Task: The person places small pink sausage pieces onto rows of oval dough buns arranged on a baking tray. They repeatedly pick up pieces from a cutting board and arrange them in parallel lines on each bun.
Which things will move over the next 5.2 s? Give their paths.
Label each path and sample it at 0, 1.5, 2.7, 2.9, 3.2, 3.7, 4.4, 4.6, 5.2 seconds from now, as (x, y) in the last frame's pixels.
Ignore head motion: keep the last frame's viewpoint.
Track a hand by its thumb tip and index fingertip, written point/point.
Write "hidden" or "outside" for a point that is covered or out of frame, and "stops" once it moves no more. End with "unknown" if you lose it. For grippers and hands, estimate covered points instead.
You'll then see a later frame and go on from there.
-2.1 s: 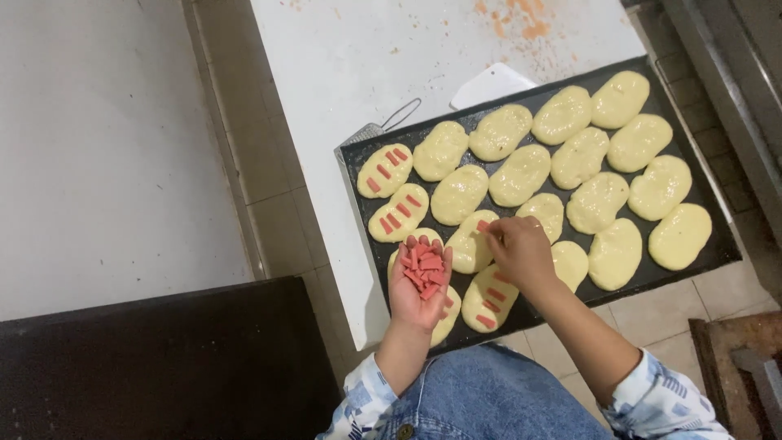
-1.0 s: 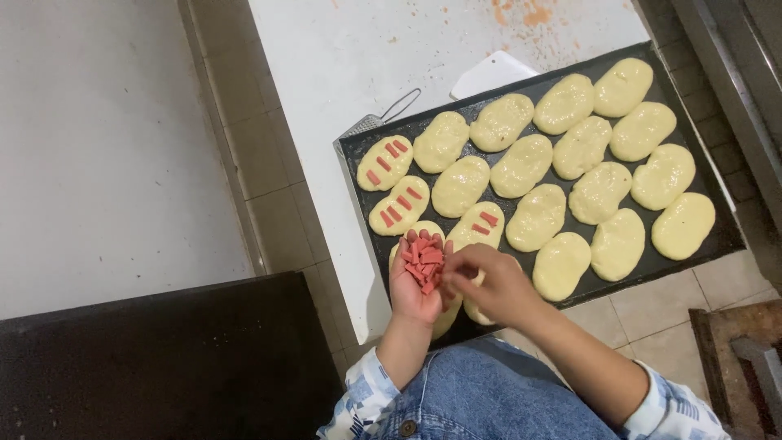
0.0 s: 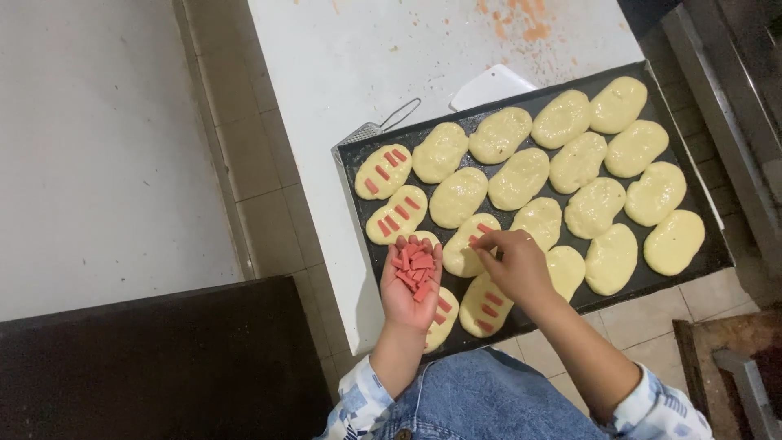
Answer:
handful of pink sausage pieces: (414, 266) (401, 284) (414, 281) stops
pink sausage piece: hidden hidden (424, 263) (458, 202) (466, 182) stops
left hand: (389, 249)/(401, 238) (375, 263)/(387, 254) (394, 258)/(406, 250) (393, 260)/(406, 251) (393, 259)/(407, 250) (392, 257)/(406, 247) (398, 255)/(413, 246) (400, 256)/(415, 248) (390, 262)/(405, 250)
right hand: (478, 253)/(476, 246) (466, 264)/(469, 262) (433, 269)/(429, 261) (469, 205)/(464, 198) (471, 188)/(472, 182) (475, 201)/(463, 185) (420, 275)/(416, 265) (419, 271)/(418, 263) (468, 203)/(464, 196)

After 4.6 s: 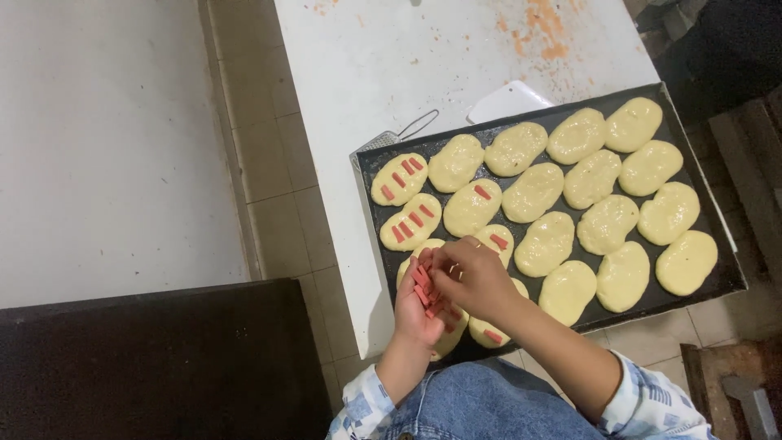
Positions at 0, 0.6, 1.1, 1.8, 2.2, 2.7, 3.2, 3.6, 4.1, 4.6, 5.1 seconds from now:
handful of pink sausage pieces: (424, 285) (423, 289) (424, 293) (432, 293) (433, 291) (422, 292) (430, 294) (425, 291) (424, 292) (407, 294) (402, 289)
left hand: (414, 259)/(428, 253) (404, 265)/(419, 254) (410, 262)/(426, 252) (419, 265)/(436, 254) (415, 263)/(433, 253) (407, 260)/(423, 249) (411, 258)/(428, 248) (404, 264)/(421, 252) (411, 260)/(425, 251) (388, 265)/(401, 254) (384, 257)/(402, 244)
right hand: (434, 274)/(433, 267) (483, 212)/(479, 204) (431, 270)/(421, 264) (448, 290)/(443, 282) (470, 213)/(471, 201) (437, 252)/(436, 244) (449, 233)/(452, 225) (465, 224)/(470, 223) (415, 275)/(416, 270) (450, 177)/(450, 179) (413, 286)/(402, 274)

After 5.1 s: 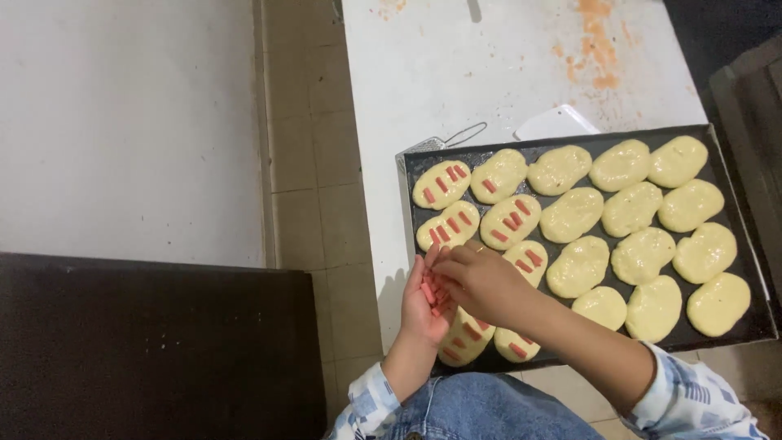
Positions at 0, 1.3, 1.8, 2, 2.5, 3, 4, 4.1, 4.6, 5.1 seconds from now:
handful of pink sausage pieces: (431, 292) (436, 293) (439, 290) (437, 291) (431, 290) (439, 287) (422, 292) (437, 292) (539, 323) (552, 328)
pink sausage piece: hidden hidden (451, 268) (515, 173) (507, 172) stops
left hand: (418, 258)/(437, 248) (415, 262)/(433, 252) (424, 258)/(440, 247) (418, 259)/(436, 248) (411, 259)/(428, 247) (421, 254)/(439, 243) (405, 260)/(423, 249) (420, 260)/(435, 247) (523, 281)/(538, 268) (528, 295)/(543, 282)
right hand: (447, 289)/(437, 276) (518, 189)/(508, 179) (457, 273)/(458, 269) (514, 177)/(515, 176) (489, 211)/(481, 197) (456, 282)/(457, 275) (509, 187)/(499, 172) (465, 271)/(465, 253) (552, 334)/(544, 312) (604, 197)/(595, 197)

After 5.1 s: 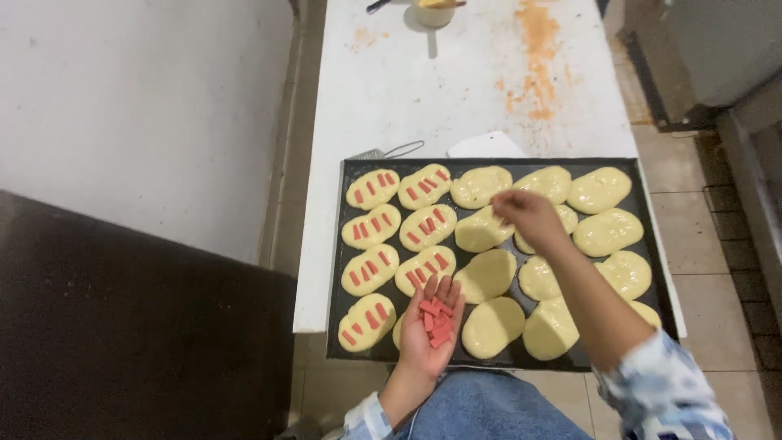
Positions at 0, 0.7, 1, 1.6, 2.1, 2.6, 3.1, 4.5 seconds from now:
handful of pink sausage pieces: (436, 321) (404, 323) (407, 321) (408, 319) (408, 306) (409, 309) (410, 311) (399, 317)
pink sausage piece: (496, 208) (488, 179) stops
pink sausage piece: hidden hidden hidden hidden hidden hidden (402, 282) (471, 191)
left hand: (419, 288)/(435, 278) (386, 291)/(404, 283) (388, 288)/(408, 278) (389, 286)/(407, 276) (386, 275)/(404, 265) (391, 279)/(405, 271) (390, 281)/(407, 270) (374, 270)/(393, 275)
right hand: (496, 206)/(492, 206) (505, 167)/(500, 165) (490, 178)/(483, 179) (491, 187)/(483, 188) (421, 257)/(391, 241) (381, 341)/(369, 297) (409, 288)/(405, 281) (384, 309)/(385, 303)

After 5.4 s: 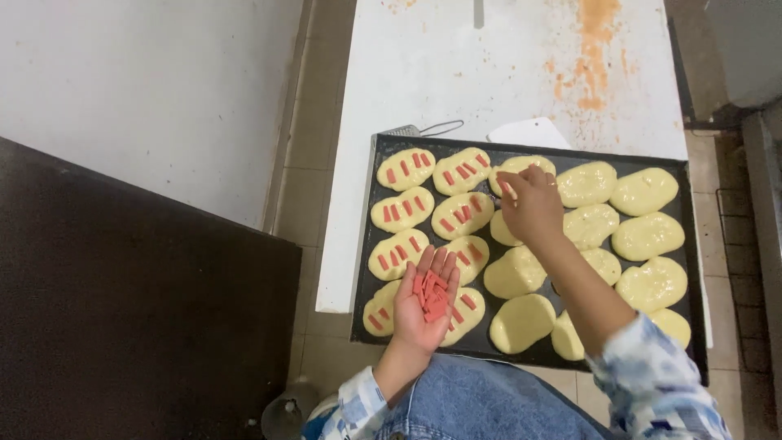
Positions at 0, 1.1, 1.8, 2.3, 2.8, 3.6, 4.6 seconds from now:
handful of pink sausage pieces: (431, 296) (461, 309) (458, 305) (458, 308) (455, 301) (455, 299) (465, 308)
pink sausage piece: hidden hidden (486, 268) (526, 216) stops
left hand: (409, 263)/(431, 247) (446, 273)/(470, 262) (442, 265)/(466, 252) (441, 269)/(467, 256) (439, 263)/(463, 250) (439, 262)/(463, 250) (456, 266)/(478, 254)
right hand: (506, 196)/(502, 179) (541, 207)/(545, 217) (495, 269)/(486, 265) (528, 219)/(532, 218) (530, 225)/(527, 218) (522, 218)/(530, 218) (477, 295)/(478, 290)

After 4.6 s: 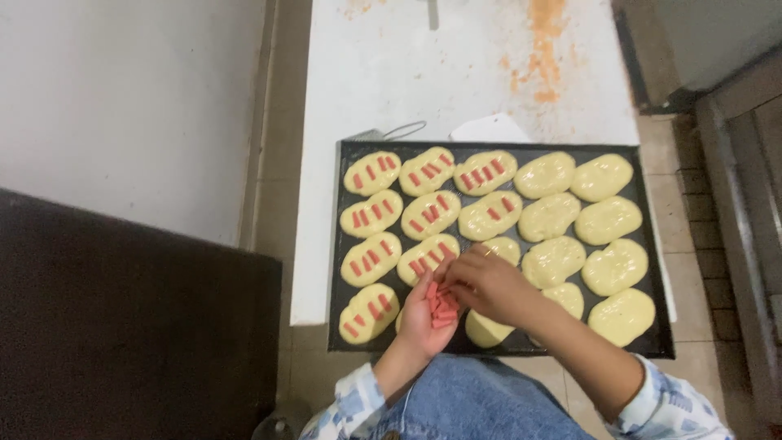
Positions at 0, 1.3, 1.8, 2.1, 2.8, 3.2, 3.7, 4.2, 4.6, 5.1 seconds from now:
pink sausage piece: (442, 288) (485, 217) stops
pink sausage piece: hidden hidden hidden hidden hidden hidden (467, 303) (501, 259) (490, 262) (493, 264)
left hand: (429, 265)/(450, 251) (412, 268)/(432, 253) (406, 268)/(428, 252) (410, 262)/(431, 245) (428, 273)/(448, 255) (420, 267)/(440, 249) (432, 268)/(454, 251) (433, 267)/(456, 252) (421, 262)/(445, 248) (420, 263)/(444, 247)
right hand: (450, 291)/(451, 287) (447, 275)/(443, 268) (475, 227)/(481, 224) (457, 297)/(453, 279) (511, 258)/(512, 252) (526, 267)/(514, 258) (468, 310)/(468, 299) (499, 270)/(494, 262) (500, 270)/(505, 264) (454, 306)/(452, 293)

